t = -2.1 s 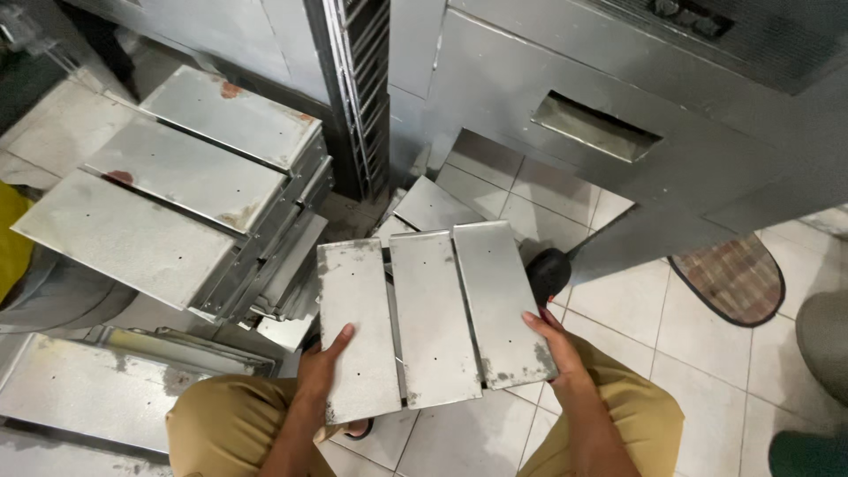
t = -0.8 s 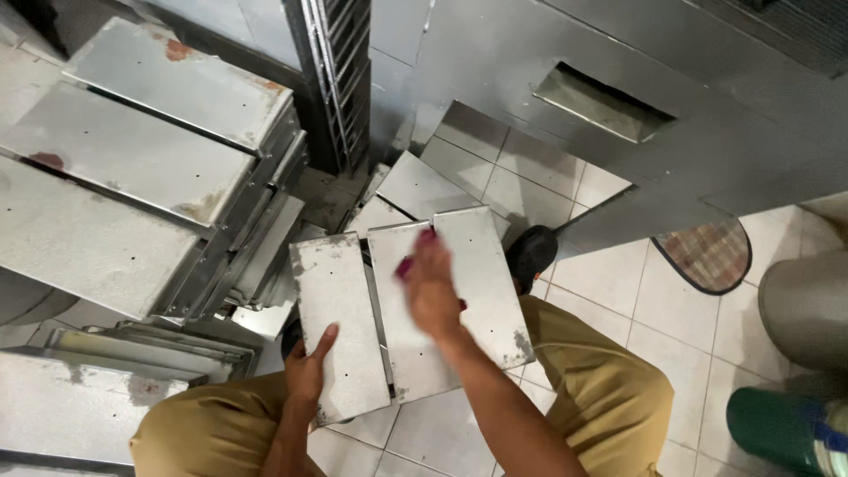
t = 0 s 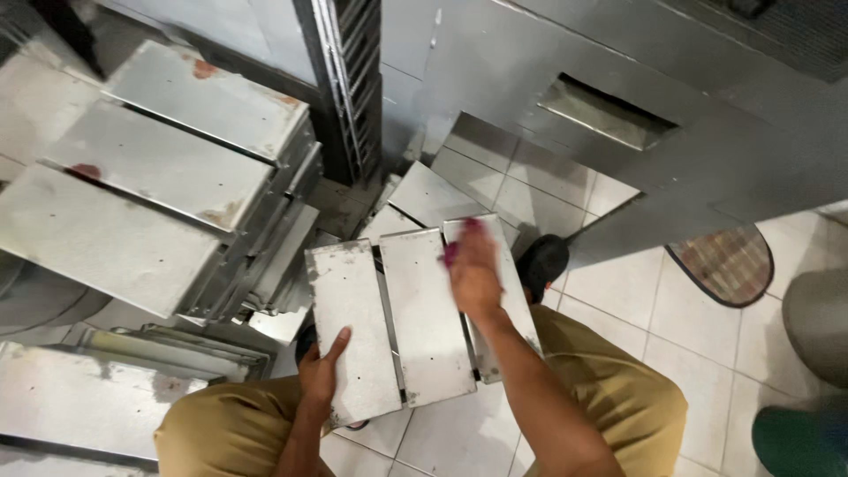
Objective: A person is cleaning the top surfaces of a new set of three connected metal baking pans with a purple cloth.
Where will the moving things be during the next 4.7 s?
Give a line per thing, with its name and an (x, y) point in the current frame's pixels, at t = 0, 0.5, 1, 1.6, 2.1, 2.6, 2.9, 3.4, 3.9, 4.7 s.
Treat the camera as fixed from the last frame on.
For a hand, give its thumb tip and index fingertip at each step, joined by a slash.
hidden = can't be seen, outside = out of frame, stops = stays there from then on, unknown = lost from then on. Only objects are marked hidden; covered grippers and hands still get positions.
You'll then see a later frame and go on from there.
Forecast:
purple cloth: (462, 245) (401, 332) (350, 310) (392, 264) (360, 300) (398, 314) (497, 251) (475, 310) (493, 229) (530, 281)
left hand: (348, 340)/(338, 340) (344, 340)/(340, 345) (342, 337)/(339, 346) (326, 331)/(345, 353) (327, 332)/(346, 357) (327, 330)/(337, 343) (330, 331)/(334, 340) (331, 330)/(335, 338) (330, 329)/(334, 340) (337, 330)/(340, 333)
right hand: (453, 259)/(464, 229) (411, 352)/(385, 338) (344, 341)/(338, 309) (394, 299)/(392, 270) (382, 325)/(362, 307) (411, 349)/(404, 320) (487, 276)/(504, 251) (469, 347)/(480, 311) (472, 250)/(488, 230) (522, 298)/(533, 301)

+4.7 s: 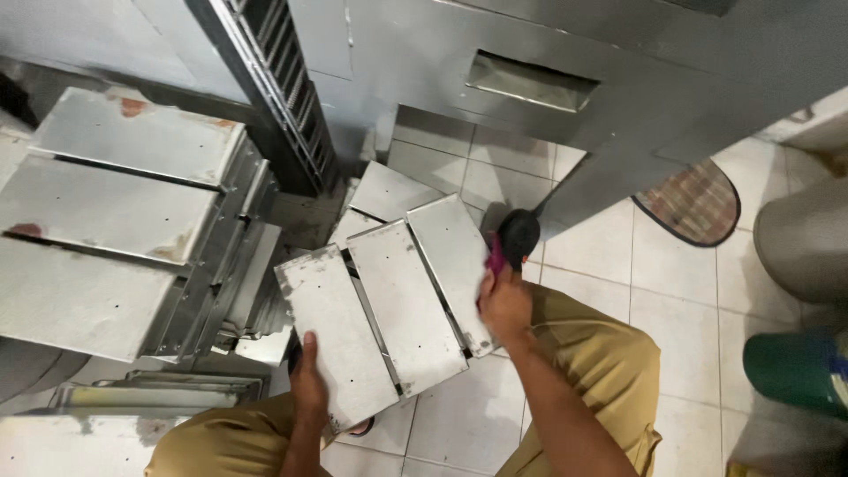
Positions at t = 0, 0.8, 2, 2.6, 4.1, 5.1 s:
three connected metal baking pans: (404, 307) (324, 321) (322, 302) (345, 304) (348, 294) (350, 305)
purple cloth: (496, 261) (427, 276) (314, 278) (290, 217) (365, 366) (334, 278)
left hand: (310, 341)/(317, 344) (269, 362)/(205, 380) (273, 357)/(222, 299) (316, 256)/(305, 200) (392, 405)/(399, 353) (361, 292)/(353, 250)
right hand: (491, 279)/(502, 279) (430, 289)/(427, 286) (319, 357)/(275, 308) (410, 378)/(406, 321) (423, 362)/(416, 314) (425, 375)/(401, 297)

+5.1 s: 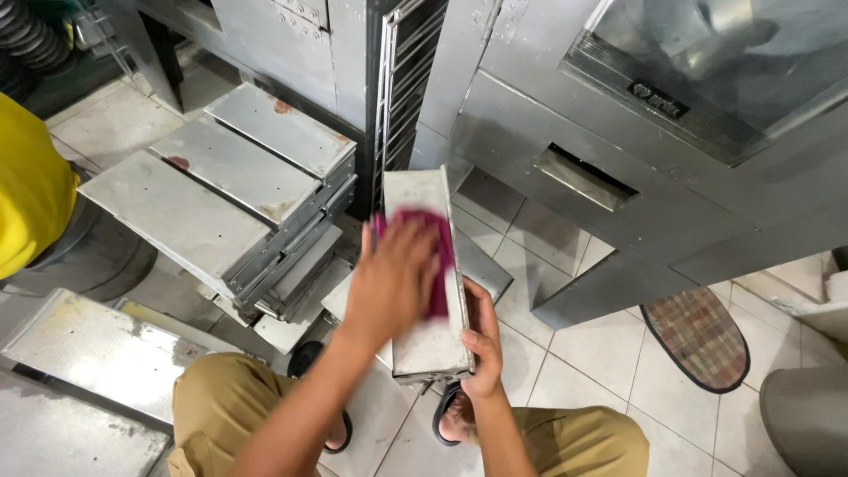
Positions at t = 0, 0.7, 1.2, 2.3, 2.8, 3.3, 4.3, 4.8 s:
purple cloth: (420, 252) (409, 223) (418, 270) (435, 219) (437, 223) (437, 225) (422, 245) (453, 316)
left hand: (438, 266)/(439, 238) (424, 233)/(425, 205) (444, 291)/(439, 259) (455, 238)/(451, 206) (454, 239)/(450, 208) (456, 241)/(454, 211) (441, 262)/(435, 226) (457, 358)/(476, 320)
right hand: (468, 343)/(460, 286) (476, 343)/(464, 287) (473, 343)/(466, 285) (495, 361)/(487, 309) unknown

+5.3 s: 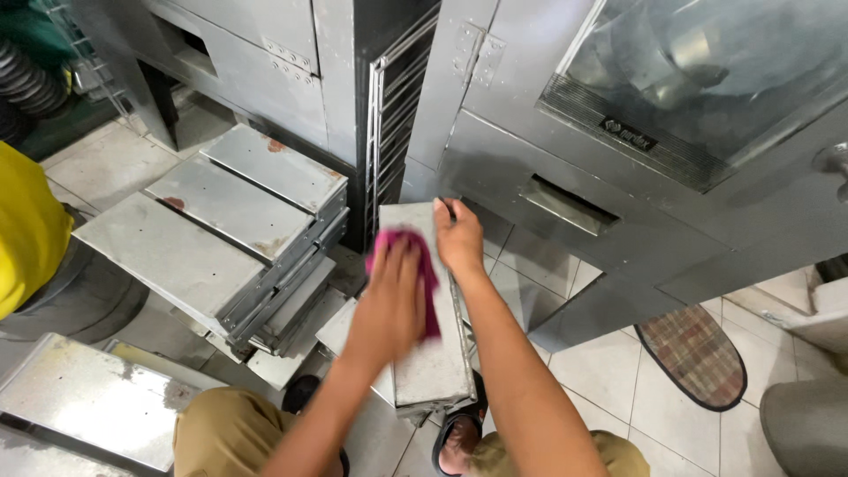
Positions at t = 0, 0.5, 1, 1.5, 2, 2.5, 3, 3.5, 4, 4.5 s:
purple cloth: (404, 272) (403, 233) (425, 340) (416, 280) (410, 288) (411, 276) (421, 314) (392, 291) (405, 250) (406, 234)
left hand: (424, 294)/(423, 256) (432, 267)/(425, 230) (457, 378)/(444, 326) (435, 310)/(443, 277) (426, 314)/(433, 272) (423, 289)/(422, 259) (431, 331)/(434, 295) (439, 339)/(421, 288) (458, 345)/(385, 285) (463, 346)/(383, 289)
right hand: (439, 208)/(441, 207) (438, 207)/(441, 206) (438, 211)/(441, 208) (438, 211)/(440, 208) (436, 211)/(439, 208) (436, 211)/(439, 208) (434, 210)/(438, 208) (404, 306)/(395, 288) (408, 274)/(398, 239) (402, 256)/(394, 224)

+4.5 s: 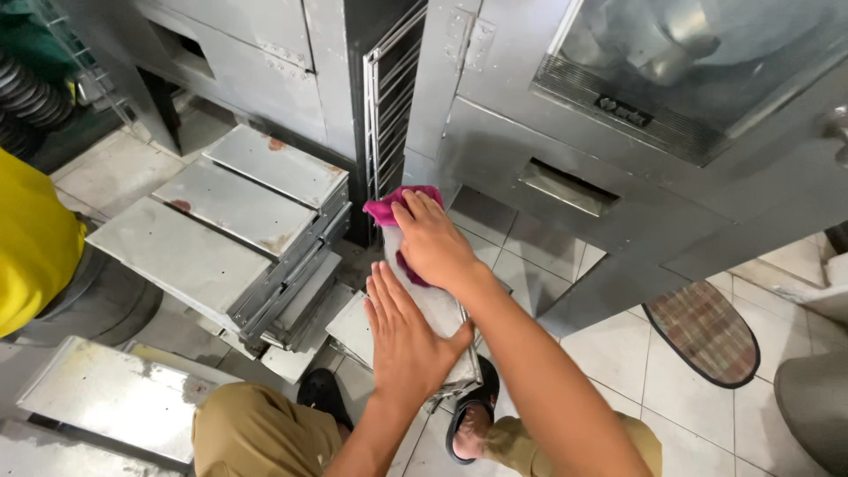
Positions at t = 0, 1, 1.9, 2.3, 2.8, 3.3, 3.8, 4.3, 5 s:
three connected metal baking pans: (431, 291) (428, 294) (430, 298) (425, 297) (430, 293) (435, 294) (435, 291) (432, 291) (452, 315)
purple cloth: (407, 223) (404, 245) (425, 284) (419, 321) (426, 358) (459, 421) (474, 425) (492, 424) (562, 307)
left hand: (468, 328)/(386, 276) (426, 313)/(394, 261) (456, 225)/(451, 229) (461, 218)/(446, 233) (481, 258)/(447, 226) (473, 286)/(460, 285) (382, 343)/(484, 349) (401, 336)/(453, 286) (394, 368)/(354, 305)
right hand: (404, 244)/(394, 213) (398, 294)/(385, 250) (409, 293)/(412, 267) (415, 361)/(395, 342) (421, 419)/(397, 384) (466, 440)/(454, 415) (488, 436)/(496, 415) (508, 436)/(518, 419) (576, 324)/(571, 290)

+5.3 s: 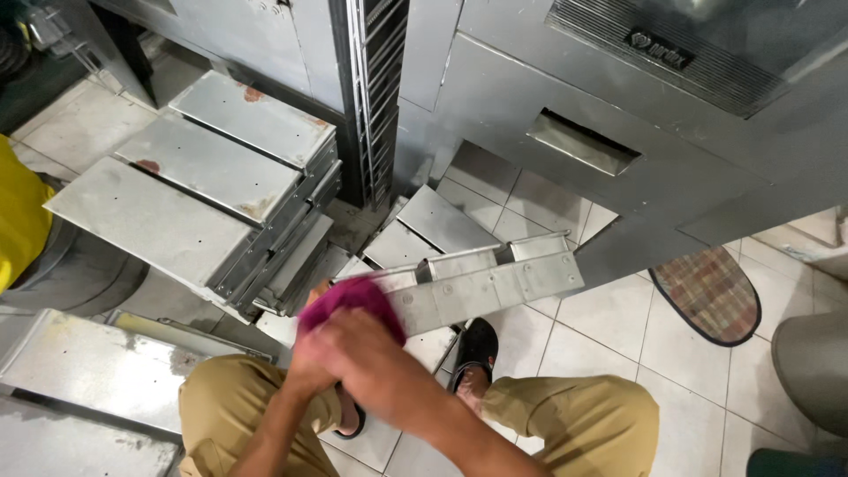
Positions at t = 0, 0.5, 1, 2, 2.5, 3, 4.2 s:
three connected metal baking pans: (457, 289) (440, 286) (443, 286) (438, 286) (437, 295) (429, 285) (432, 293)
purple cloth: (350, 311) (442, 269) (370, 294) (492, 242) (441, 264) (484, 229) (535, 285)
left hand: (362, 343)/(328, 291) (371, 352)/(329, 299) (360, 359)/(328, 300) (370, 354)/(327, 302) (370, 357)/(328, 310) (365, 356)/(323, 308) (518, 333)/(498, 237)
right hand: (365, 367)/(330, 340) (427, 313)/(409, 287) (337, 335)/(332, 323) (489, 275)/(477, 256) (454, 305)/(432, 281) (489, 276)/(477, 252) (554, 257)/(555, 253)

